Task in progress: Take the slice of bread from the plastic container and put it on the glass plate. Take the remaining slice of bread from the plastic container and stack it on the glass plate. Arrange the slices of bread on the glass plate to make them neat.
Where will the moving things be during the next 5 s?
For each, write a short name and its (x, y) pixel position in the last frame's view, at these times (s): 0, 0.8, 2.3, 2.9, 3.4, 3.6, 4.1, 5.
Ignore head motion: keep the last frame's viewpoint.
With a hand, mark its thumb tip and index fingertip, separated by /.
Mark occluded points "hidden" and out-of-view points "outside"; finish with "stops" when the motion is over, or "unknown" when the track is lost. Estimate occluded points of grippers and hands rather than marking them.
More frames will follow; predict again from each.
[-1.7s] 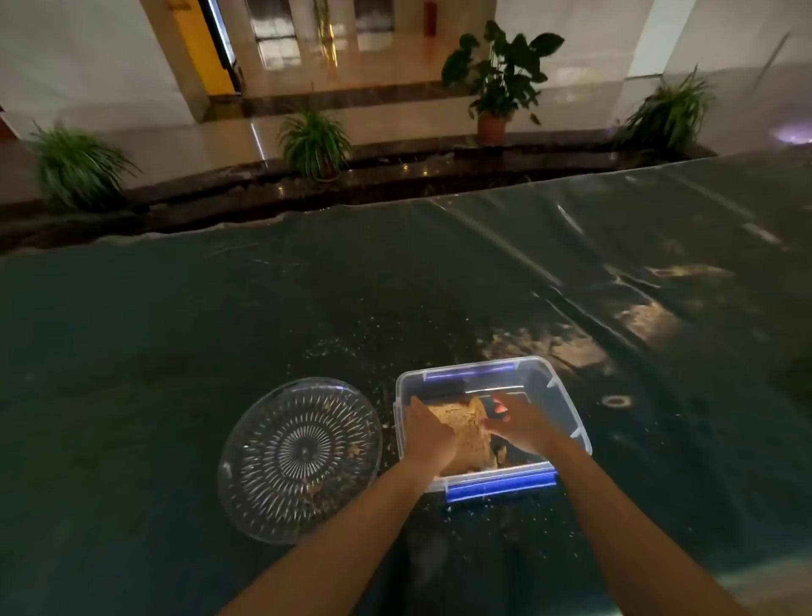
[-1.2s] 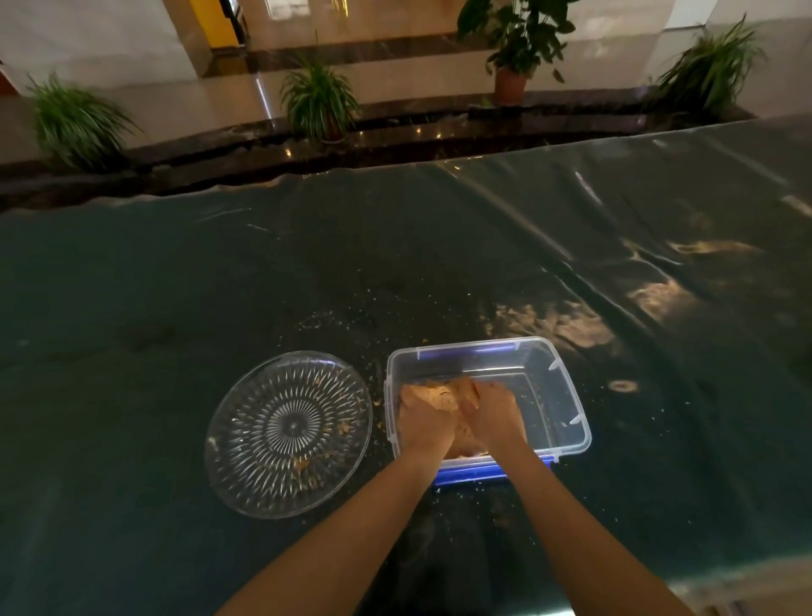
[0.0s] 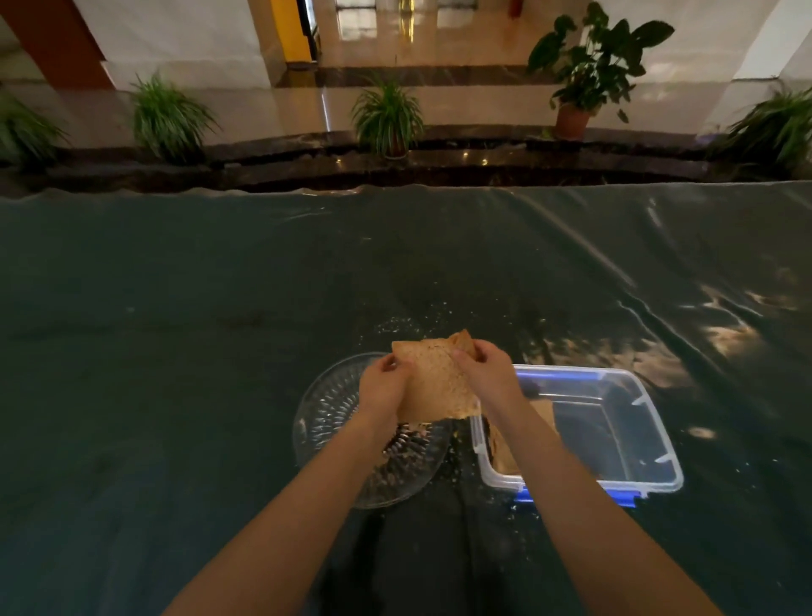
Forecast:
brown bread slice: (435, 378) (375, 393) (372, 369) stops
cracked brown bread slice: (520, 436) (520, 436) (542, 433) (508, 377) (379, 377) (371, 392) (372, 395) (368, 390)
left hand: (410, 362)/(405, 357) (353, 401)/(349, 368) (519, 415)/(499, 409) (483, 352)/(472, 339) (358, 366)/(360, 351) (350, 384)/(353, 372) (344, 389)/(351, 374) (353, 385)/(353, 369)
right hand: (453, 346)/(459, 340) (384, 390)/(402, 366) (542, 418)/(541, 419) (531, 355)/(535, 364) (405, 355)/(406, 363) (396, 370)/(402, 377) (403, 376)/(418, 373) (387, 387)/(402, 372)

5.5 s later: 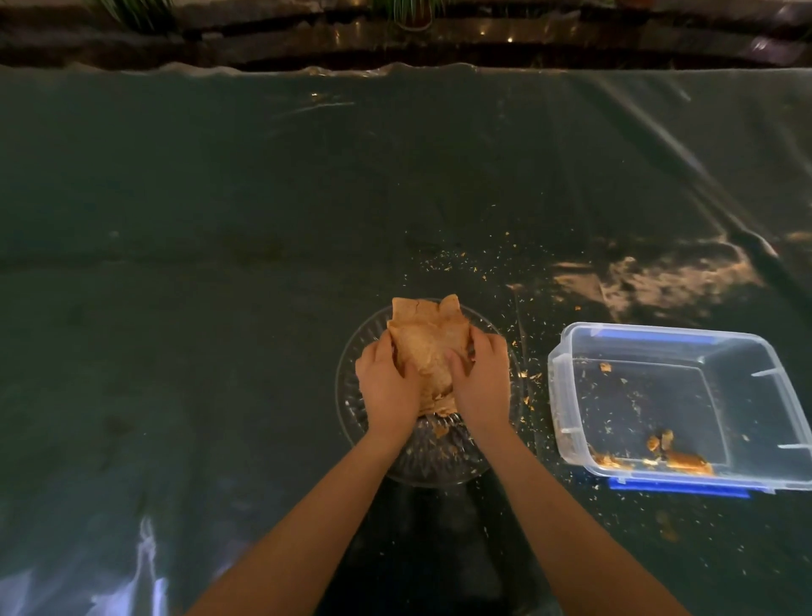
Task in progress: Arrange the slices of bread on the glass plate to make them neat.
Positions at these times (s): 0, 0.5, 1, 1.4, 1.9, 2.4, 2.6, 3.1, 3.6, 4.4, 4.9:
cracked brown bread slice: (429, 363) (429, 371) (433, 397) (432, 400) (433, 415) (435, 416) (432, 420) (435, 420) (436, 426) (442, 438) (438, 440)
left hand: (406, 357)/(389, 328) (402, 370)/(378, 337) (409, 399)/(392, 358) (407, 396)/(399, 377) (409, 401)/(398, 387) (407, 386)/(391, 345) (405, 390)/(389, 346) (408, 410)/(395, 377) (408, 416)/(403, 391) (416, 400)/(390, 347) (400, 343)/(383, 326)
right hand: (451, 346)/(469, 324) (452, 363)/(472, 341) (466, 396)/(472, 369) (453, 387)/(464, 366) (457, 393)/(460, 381) (443, 371)/(468, 339) (442, 373)/(469, 342) (461, 414)/(476, 380) (462, 413)/(476, 386) (458, 390)/(475, 347) (475, 354)/(464, 330)

